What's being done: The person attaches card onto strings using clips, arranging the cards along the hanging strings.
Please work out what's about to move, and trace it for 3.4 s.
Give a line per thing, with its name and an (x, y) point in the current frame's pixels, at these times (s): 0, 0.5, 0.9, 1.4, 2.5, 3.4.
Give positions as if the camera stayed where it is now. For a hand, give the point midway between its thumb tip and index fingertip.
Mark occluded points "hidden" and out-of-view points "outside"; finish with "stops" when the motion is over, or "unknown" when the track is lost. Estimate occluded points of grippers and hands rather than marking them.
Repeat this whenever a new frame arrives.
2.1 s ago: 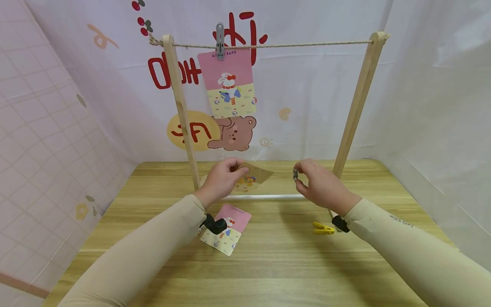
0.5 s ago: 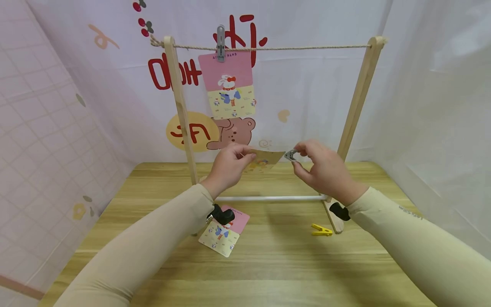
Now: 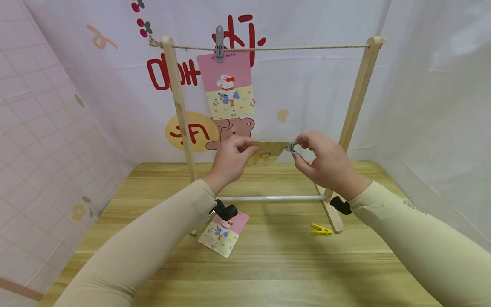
tan and yellow lion card: (265, 153) (267, 146) (270, 141) (272, 135) (274, 103) (268, 86)
gray clothespin: (292, 147) (293, 141) (294, 137) (295, 129) (297, 95) (290, 65)
left hand: (259, 147) (262, 140) (264, 133) (267, 127) (266, 93) (261, 71)
right hand: (299, 149) (300, 144) (301, 138) (304, 130) (304, 95) (299, 64)

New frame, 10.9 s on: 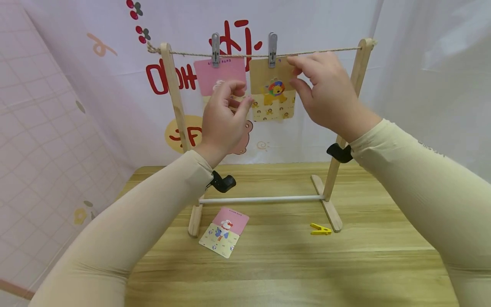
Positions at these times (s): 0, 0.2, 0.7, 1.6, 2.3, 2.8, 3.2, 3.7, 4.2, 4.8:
yellow clothespin: (321, 229) (321, 229) (321, 229) (316, 226) (314, 225) (314, 225) (314, 225) (311, 223) stops
left hand: (250, 91) (247, 104) (245, 160) (230, 229) (230, 231) (230, 231) (232, 226) (232, 228) stops
right hand: (289, 69) (295, 88) (304, 157) (320, 232) (321, 232) (321, 233) (320, 232) (313, 231) stops

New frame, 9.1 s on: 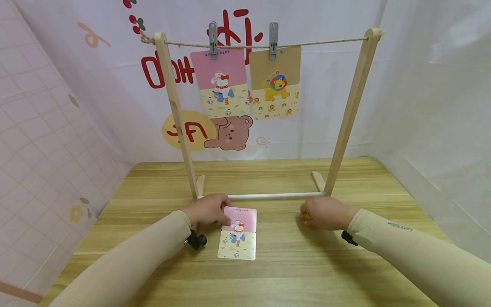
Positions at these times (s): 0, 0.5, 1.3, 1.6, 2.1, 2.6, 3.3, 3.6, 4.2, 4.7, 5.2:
pink and yellow rabbit card: (238, 233) (243, 228) (251, 211) (252, 206) (251, 198) (252, 194) (253, 187) (255, 184) (262, 175) (270, 164) (281, 154)
yellow clothespin: (307, 217) (306, 213) (306, 203) (306, 200) (306, 194) (303, 185) (303, 178) (304, 173) (305, 164) (311, 155) (318, 145)
left hand: (231, 218) (234, 214) (243, 202) (244, 198) (245, 190) (246, 186) (247, 181) (249, 179) (257, 172) (265, 163) (274, 154)
right hand: (308, 224) (308, 219) (305, 207) (305, 203) (304, 198) (304, 192) (304, 182) (304, 177) (308, 167) (316, 156) (324, 146)

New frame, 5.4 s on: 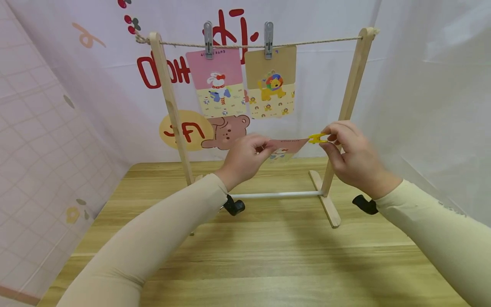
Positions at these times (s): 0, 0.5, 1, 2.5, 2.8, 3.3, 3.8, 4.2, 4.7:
pink and yellow rabbit card: (283, 150) (291, 142) (299, 133) (316, 94) (321, 84) (319, 74) (318, 69) (316, 66) (314, 64)
yellow clothespin: (318, 138) (325, 130) (329, 122) (342, 77) (346, 64) (343, 50) (342, 43) (340, 41) (337, 41)
left hand: (277, 150) (287, 140) (296, 133) (311, 93) (316, 79) (316, 67) (314, 61) stops
right hand: (325, 139) (332, 130) (336, 119) (354, 73) (357, 61) (355, 46) (351, 39) (348, 36) (344, 36)

